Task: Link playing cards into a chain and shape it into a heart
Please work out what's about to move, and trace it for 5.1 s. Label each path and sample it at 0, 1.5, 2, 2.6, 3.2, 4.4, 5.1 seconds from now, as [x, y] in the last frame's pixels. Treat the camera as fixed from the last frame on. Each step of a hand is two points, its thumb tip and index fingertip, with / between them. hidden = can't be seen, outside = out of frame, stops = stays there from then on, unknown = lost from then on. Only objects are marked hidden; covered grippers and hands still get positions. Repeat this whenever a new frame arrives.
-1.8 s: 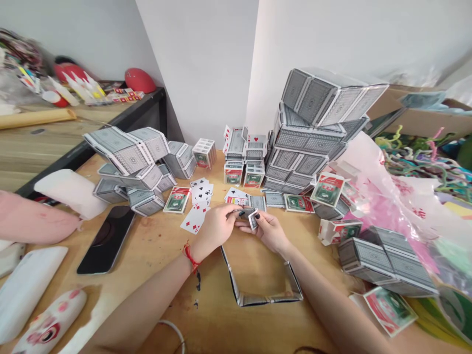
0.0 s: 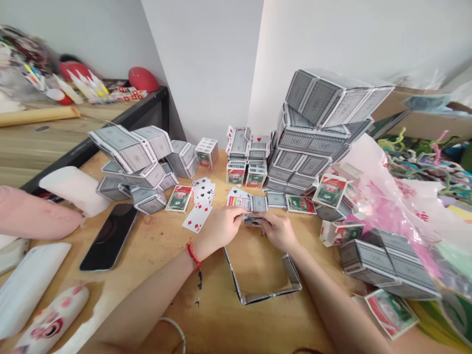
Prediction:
chain of linked grey playing cards: [263, 287] [263, 297] [258, 278] [256, 264] [247, 252] [249, 255] [249, 260]
folded grey card link: [252, 219] [239, 209] [242, 214] [243, 214] [240, 208] [248, 216] [250, 218]
left hand: [243, 217]/[250, 215] [234, 215]/[239, 207] [240, 223]/[250, 207] [242, 217]/[245, 214] [239, 209]/[243, 209] [246, 217]/[253, 217] [244, 221]/[253, 220]
right hand: [261, 220]/[253, 218] [292, 267]/[293, 263] [274, 229]/[276, 236] [268, 230]/[252, 225] [271, 211]/[259, 207] [266, 214]/[255, 213] [262, 217]/[251, 220]

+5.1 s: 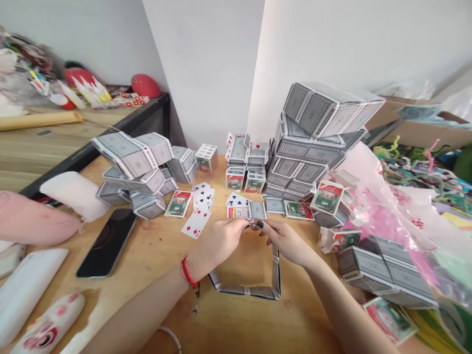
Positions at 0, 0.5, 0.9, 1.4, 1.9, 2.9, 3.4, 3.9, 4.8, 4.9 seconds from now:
chain of linked grey playing cards: [247, 267] [246, 269] [245, 271] [243, 270] [248, 256] [246, 259] [245, 252] [247, 252] stops
left hand: [243, 227]/[251, 226] [240, 230]/[250, 228] [239, 228]/[250, 229] [245, 230]/[253, 227] [239, 226]/[251, 209] [245, 235]/[255, 212] [226, 216]/[235, 214] [216, 253]/[236, 211] [218, 250]/[225, 245] [218, 248]/[222, 246]
right hand: [260, 223]/[250, 226] [259, 225]/[247, 227] [258, 230]/[247, 230] [256, 230]/[246, 228] [260, 232]/[257, 213] [259, 228]/[254, 210] [268, 224]/[259, 225] [284, 260]/[267, 220] [284, 256]/[272, 247] [286, 252]/[275, 246]

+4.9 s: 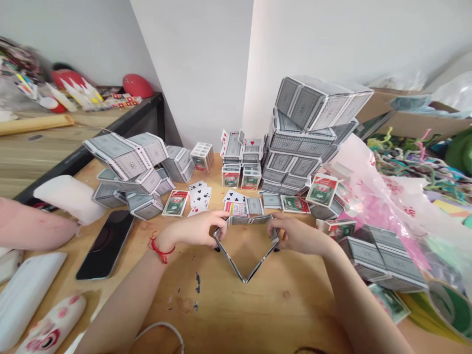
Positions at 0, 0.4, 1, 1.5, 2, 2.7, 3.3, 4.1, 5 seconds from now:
chain of linked grey playing cards: [247, 245] [243, 250] [241, 236] [239, 235] [241, 243] [245, 255] [248, 256] [250, 260] [244, 269]
left hand: [216, 245]/[220, 243] [212, 243]/[225, 243] [213, 238]/[234, 222] [216, 244]/[234, 210] [206, 238]/[228, 215] [244, 226]/[248, 219] [243, 229]/[242, 238] [242, 226]/[251, 223] [234, 220]/[238, 203]
right hand: [283, 246]/[272, 240] [278, 245]/[265, 244] [268, 244]/[254, 214] [268, 247]/[256, 209] [273, 246]/[256, 214] [252, 230]/[241, 217] [269, 215]/[258, 208] [265, 217]/[268, 199] [260, 218]/[263, 203]

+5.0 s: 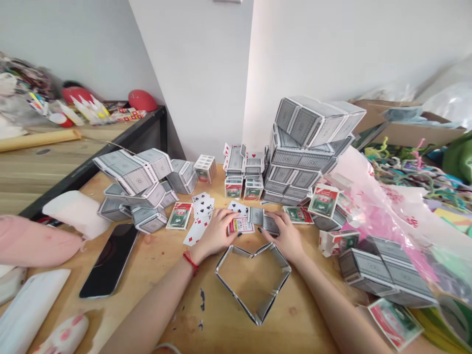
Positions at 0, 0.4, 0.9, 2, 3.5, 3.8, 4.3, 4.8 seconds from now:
black clubs playing card: [238, 208] [238, 208] [240, 211] [241, 210] [250, 209] [251, 208] [247, 214] [247, 211]
card with red and yellow print: [242, 225] [245, 227] [245, 227] [245, 230] [246, 220] [247, 217] [276, 210] [270, 212]
left hand: [238, 232]/[241, 215] [242, 232]/[241, 212] [231, 222]/[239, 215] [234, 213]/[232, 219] [241, 218]/[244, 218] [241, 220]/[245, 221] [238, 223]/[243, 223] [238, 221]/[237, 227]
right hand: [264, 229]/[266, 214] [266, 231]/[258, 222] [262, 230]/[256, 222] [246, 235]/[252, 211] [252, 230]/[248, 224] [256, 230]/[249, 220] [278, 219]/[275, 215] [272, 220]/[272, 228]

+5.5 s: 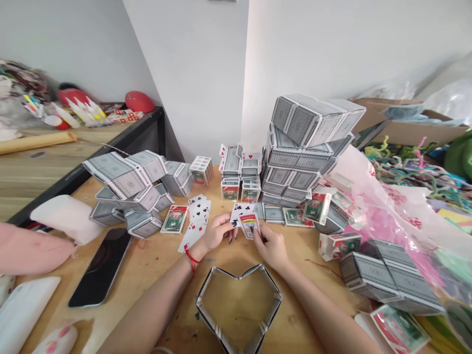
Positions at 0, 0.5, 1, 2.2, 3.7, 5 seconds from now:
card with red and yellow print: [249, 225] [254, 219] [257, 219] [268, 216] [250, 221] [249, 223]
left hand: [236, 226]/[236, 229] [241, 226]/[243, 225] [235, 218]/[234, 234] [236, 219]/[240, 231] [243, 223]/[244, 225] [244, 222]/[245, 220]
right hand: [256, 232]/[261, 244] [257, 224]/[254, 226] [261, 223]/[259, 219] [268, 223]/[267, 218] [257, 224]/[253, 228] [263, 220]/[255, 227]

